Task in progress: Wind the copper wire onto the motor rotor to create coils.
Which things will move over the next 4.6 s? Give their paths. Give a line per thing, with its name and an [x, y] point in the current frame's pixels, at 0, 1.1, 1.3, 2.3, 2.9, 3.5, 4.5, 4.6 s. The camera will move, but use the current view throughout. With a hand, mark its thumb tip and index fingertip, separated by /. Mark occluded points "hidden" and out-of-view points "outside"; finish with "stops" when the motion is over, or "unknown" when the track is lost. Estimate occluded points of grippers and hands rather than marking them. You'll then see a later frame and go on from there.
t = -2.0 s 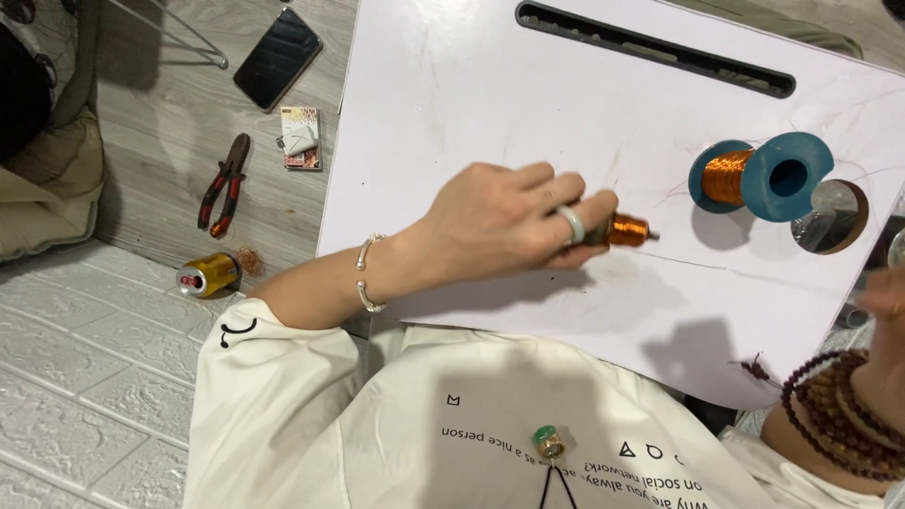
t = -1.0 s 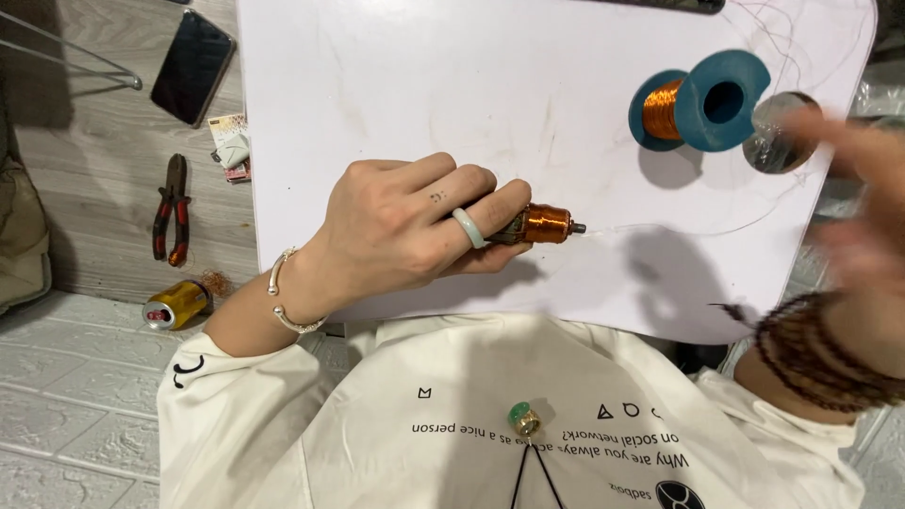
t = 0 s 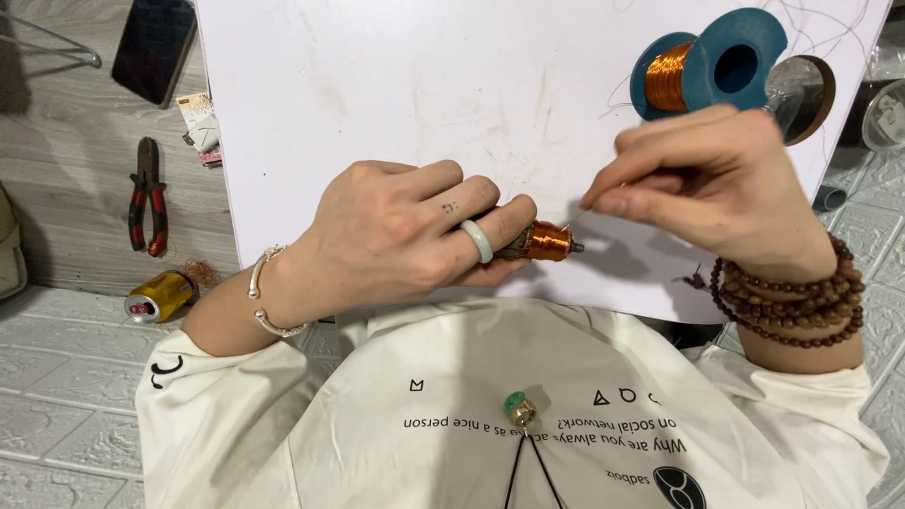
motor rotor with copper coil: [520, 239] [516, 238] [515, 238] [509, 152] [520, 195] [506, 139] [524, 196] [524, 201]
loose strand of copper wire: [577, 208] [554, 171] [549, 164] [528, 206] [538, 160] [525, 173] [538, 145] [538, 145]
left hand: [537, 259]/[513, 203] [531, 257]/[507, 200] [531, 259]/[508, 197] [513, 180]/[496, 115] [520, 219]/[508, 158] [512, 168]/[500, 94] [522, 224]/[527, 149] [523, 229]/[526, 158]
right hand: [592, 205]/[587, 202] [558, 161]/[567, 153] [551, 154]/[563, 146] [536, 214]/[537, 209] [542, 150]/[554, 150] [532, 177]/[534, 178] [536, 135]/[545, 140] [538, 129]/[547, 139]

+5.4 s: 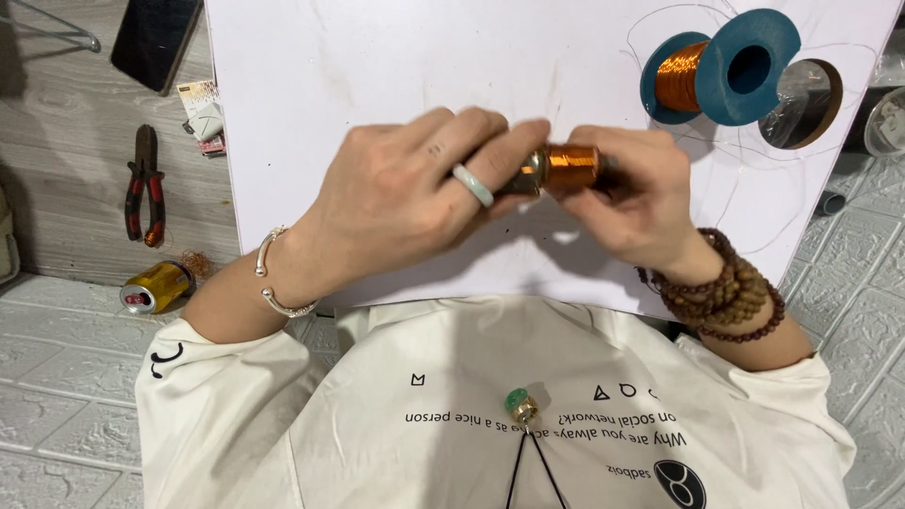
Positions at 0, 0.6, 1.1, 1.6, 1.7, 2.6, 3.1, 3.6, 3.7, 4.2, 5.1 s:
motor rotor with copper coil: [532, 168] [537, 167] [552, 205] [526, 142] [521, 144] [535, 185] [522, 155] [534, 190] [533, 193] [520, 160] [524, 206]
loose strand of copper wire: [543, 191] [551, 186] [563, 158] [528, 178] [525, 188] [546, 152] [537, 185] [545, 145] [544, 149] [532, 192] [542, 158]
left hand: [530, 190]/[539, 123] [529, 163]/[526, 129] [546, 223]/[548, 160] [517, 159]/[521, 97] [514, 159]/[515, 102] [533, 215]/[541, 142] [519, 169]/[515, 113] [531, 204]/[531, 149] [530, 205]/[532, 153] [523, 185]/[524, 119] [539, 227]/[524, 168]
right hand: [558, 184]/[563, 191] [560, 184]/[566, 176] [565, 149]/[575, 151] [534, 182]/[531, 177] [532, 190]/[525, 186] [549, 150]/[539, 154] [548, 187]/[556, 187] [556, 125]/[552, 130] [554, 130]/[549, 140] [548, 197]/[546, 193] [563, 137]/[553, 147]

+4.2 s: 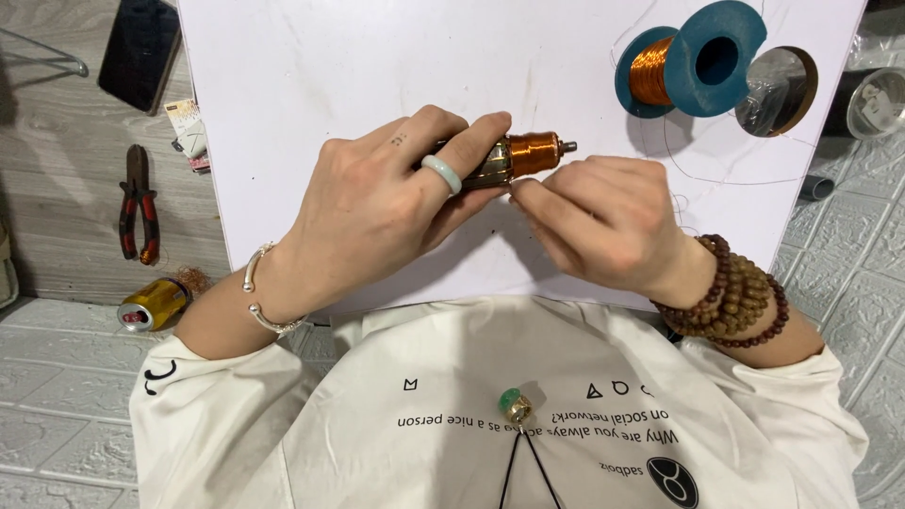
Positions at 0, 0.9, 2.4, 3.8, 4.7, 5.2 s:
motor rotor with copper coil: [495, 158] [502, 204] [468, 161] [477, 170] [471, 168] [478, 177]
loose strand of copper wire: [511, 189] [517, 155] [560, 170] [564, 200] [568, 215] [561, 199]
left hand: [500, 183]/[497, 117] [518, 224]/[499, 165] [488, 184]/[506, 135] [494, 196]/[516, 151] [489, 195]/[514, 150] [496, 204]/[518, 158]
right hand: [526, 194]/[524, 189] [536, 134]/[527, 144] [588, 172]/[575, 165] [580, 221]/[571, 207] [587, 220]/[581, 210] [572, 223]/[582, 198]

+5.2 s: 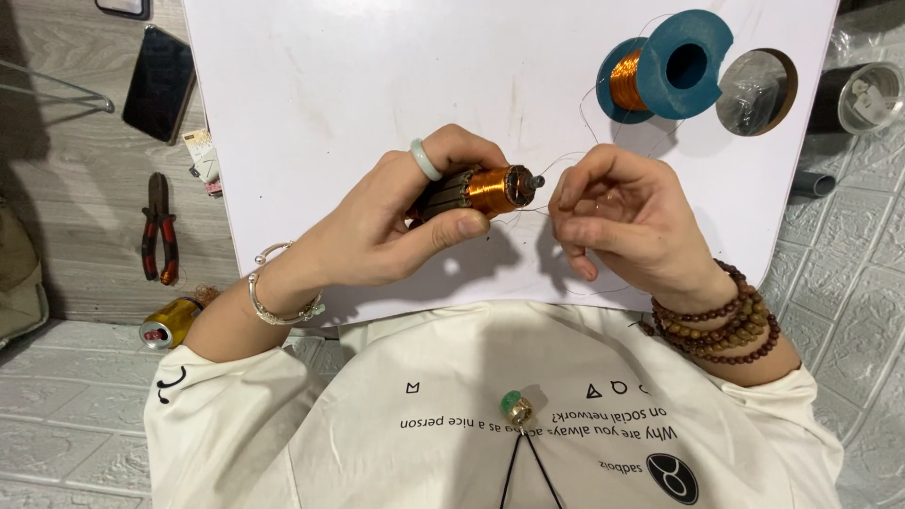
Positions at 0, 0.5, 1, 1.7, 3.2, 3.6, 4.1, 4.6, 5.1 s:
motor rotor with copper coil: [464, 194] [468, 199] [470, 203] [472, 204] [410, 135] [446, 169] [439, 172] [447, 176] [464, 184]
loose strand of copper wire: [549, 211] [543, 222] [552, 212] [595, 142] [574, 189] [581, 185] [581, 185] [592, 165] [566, 175]
left hand: [480, 217]/[501, 175] [484, 224]/[505, 181] [485, 231]/[505, 187] [487, 229]/[508, 184] [413, 161]/[423, 105] [461, 195]/[474, 143] [459, 199]/[469, 141] [465, 202]/[478, 150] [483, 207]/[498, 159]
right hand: [559, 233]/[568, 208] [552, 241]/[553, 227] [559, 193]/[573, 217] [634, 180]/[589, 103] [573, 229]/[574, 219] [636, 206]/[637, 181] [621, 162]/[676, 81] [627, 166]/[617, 148] [565, 185]/[565, 170]

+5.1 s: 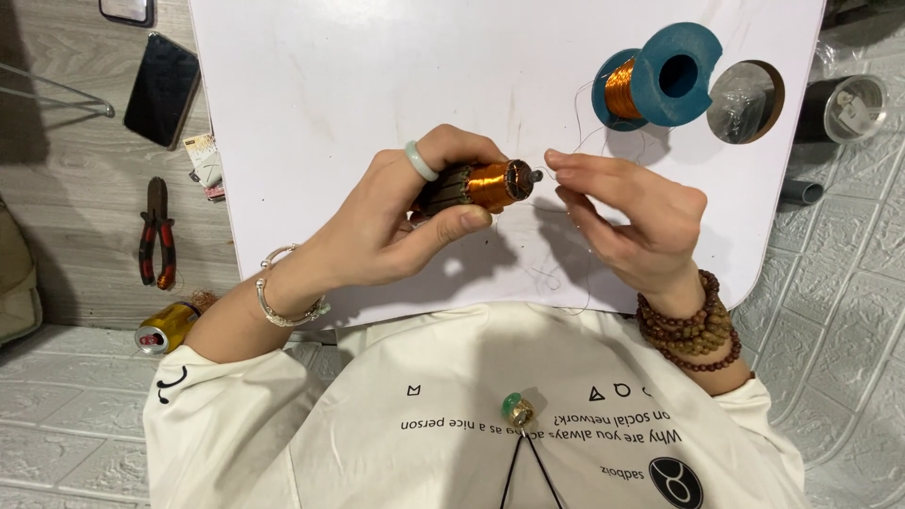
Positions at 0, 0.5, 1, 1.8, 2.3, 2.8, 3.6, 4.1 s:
motor rotor with copper coil: [465, 188] [448, 185] [455, 194] [472, 200] [503, 209] [503, 203] [501, 190] [499, 188]
loose strand of copper wire: [563, 181] [574, 194] [572, 202] [570, 213] [560, 221] [562, 207] [541, 229] [543, 261]
left hand: [484, 211]/[498, 165] [462, 210]/[478, 156] [471, 218]/[486, 169] [487, 224]/[508, 176] [519, 228]/[533, 200] [516, 223]/[531, 196] [507, 202]/[528, 172] [508, 206]/[526, 169]
right hand: [562, 191]/[562, 176] [603, 200]/[585, 191] [572, 216]/[606, 160] [574, 249]/[573, 185] [558, 214]/[566, 194] [562, 198]/[570, 190] [552, 232]/[554, 221] [549, 263]/[552, 268]

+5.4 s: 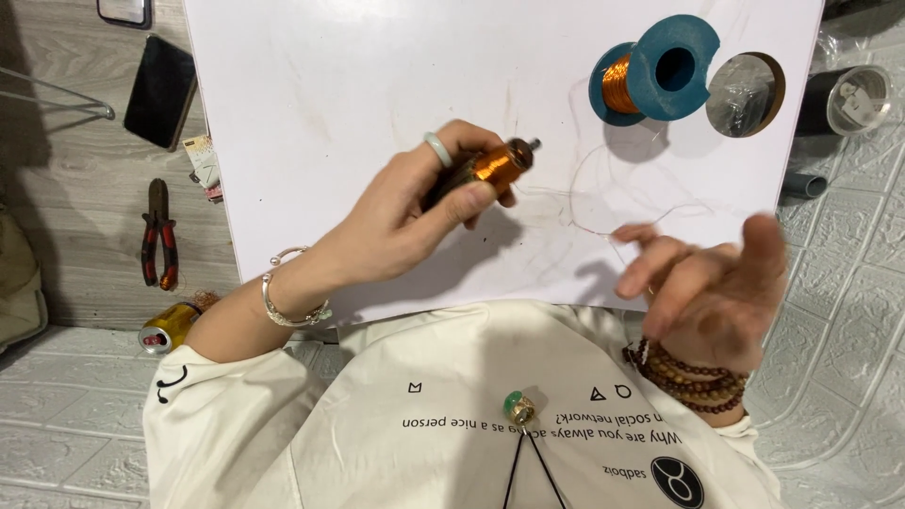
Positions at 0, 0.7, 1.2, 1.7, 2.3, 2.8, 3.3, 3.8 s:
motor rotor with copper coil: [477, 174] [376, 122] [308, 98] [292, 88] [282, 84] [290, 89] [263, 79] [276, 89]
loose strand of copper wire: [614, 238] [640, 200] [638, 208] [643, 192] [620, 197] [628, 200] [663, 175] [675, 162]
left hand: [486, 190]/[505, 158] [368, 131]/[388, 88] [292, 109]/[317, 69] [271, 97]/[300, 58] [262, 92]/[285, 51] [270, 98]/[293, 54] [239, 86]/[266, 44] [269, 104]/[282, 54]
right hand: [742, 334]/[754, 219] [757, 196]/[755, 174] [719, 198]/[712, 199] [696, 208]/[726, 193] [655, 260]/[670, 257] [667, 285]/[682, 275] [718, 200]/[700, 198] [826, 178]/[815, 166]

